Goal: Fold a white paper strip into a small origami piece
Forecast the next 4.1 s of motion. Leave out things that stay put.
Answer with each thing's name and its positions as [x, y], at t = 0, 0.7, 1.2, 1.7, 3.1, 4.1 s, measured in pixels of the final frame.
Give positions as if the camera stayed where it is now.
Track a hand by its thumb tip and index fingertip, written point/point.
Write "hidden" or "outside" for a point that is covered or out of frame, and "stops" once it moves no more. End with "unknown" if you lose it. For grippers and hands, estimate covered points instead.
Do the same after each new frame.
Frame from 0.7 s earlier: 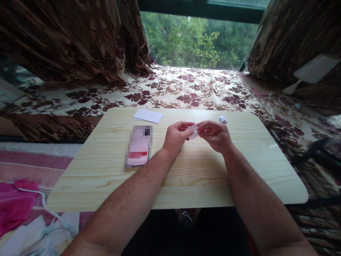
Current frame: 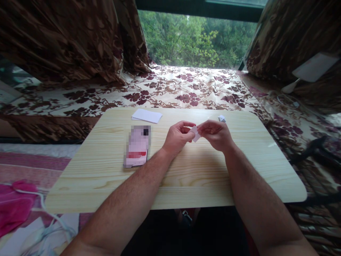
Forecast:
left hand: [196, 134]/[196, 126] [197, 134]/[195, 128] [197, 134]/[195, 129] [197, 134]/[195, 130] [193, 128]/[190, 131] [195, 127]/[192, 131]
right hand: [198, 133]/[199, 131] [198, 133]/[197, 132] [197, 131]/[197, 131] [197, 131]/[198, 129] [192, 131]/[195, 135] [193, 130]/[195, 133]

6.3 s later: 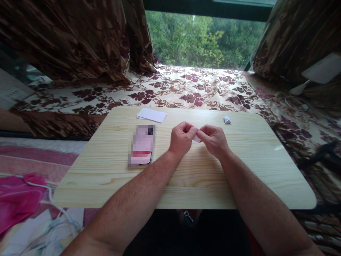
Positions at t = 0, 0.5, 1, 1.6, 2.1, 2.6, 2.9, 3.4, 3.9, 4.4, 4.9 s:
small folded white paper: [197, 138] [197, 138] [199, 138] [199, 137] [198, 138] [199, 137] [200, 138] [199, 138] [199, 138] [197, 134] [198, 131]
left hand: [197, 128]/[195, 132] [198, 128]/[195, 131] [199, 128]/[196, 132] [200, 128]/[197, 132] [199, 128]/[196, 132] [199, 128]/[197, 132] [200, 129]/[198, 132] [199, 129]/[197, 132] [199, 130]/[197, 132] [196, 127]/[194, 129] [198, 128]/[196, 123]

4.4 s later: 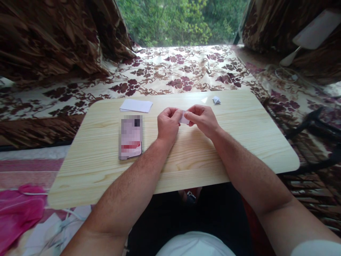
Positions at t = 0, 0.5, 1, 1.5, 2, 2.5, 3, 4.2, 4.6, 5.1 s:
left hand: [182, 111]/[181, 114] [184, 112]/[182, 107] [185, 114]/[182, 109] [184, 112]/[182, 112] [183, 111]/[180, 114] [184, 111]/[183, 116] [184, 111]/[183, 116] [184, 114]/[184, 118] [185, 117]/[182, 121] [185, 117]/[182, 122]
right hand: [183, 113]/[187, 117] [185, 114]/[191, 118] [186, 111]/[190, 112] [187, 113]/[188, 107] [184, 114]/[187, 107] [184, 113]/[185, 107] [185, 115]/[186, 110] [187, 112]/[190, 111] stops

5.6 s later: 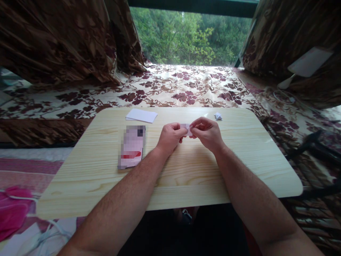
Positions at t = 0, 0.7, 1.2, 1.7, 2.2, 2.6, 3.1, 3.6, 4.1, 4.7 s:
left hand: [187, 131]/[185, 134] [188, 132]/[185, 133] [188, 132]/[186, 134] [190, 132]/[187, 133] [189, 133]/[188, 134] [191, 132]/[190, 133] [187, 126]/[185, 130] [190, 128]/[188, 131] [190, 126]/[187, 129] [192, 126]/[191, 128]

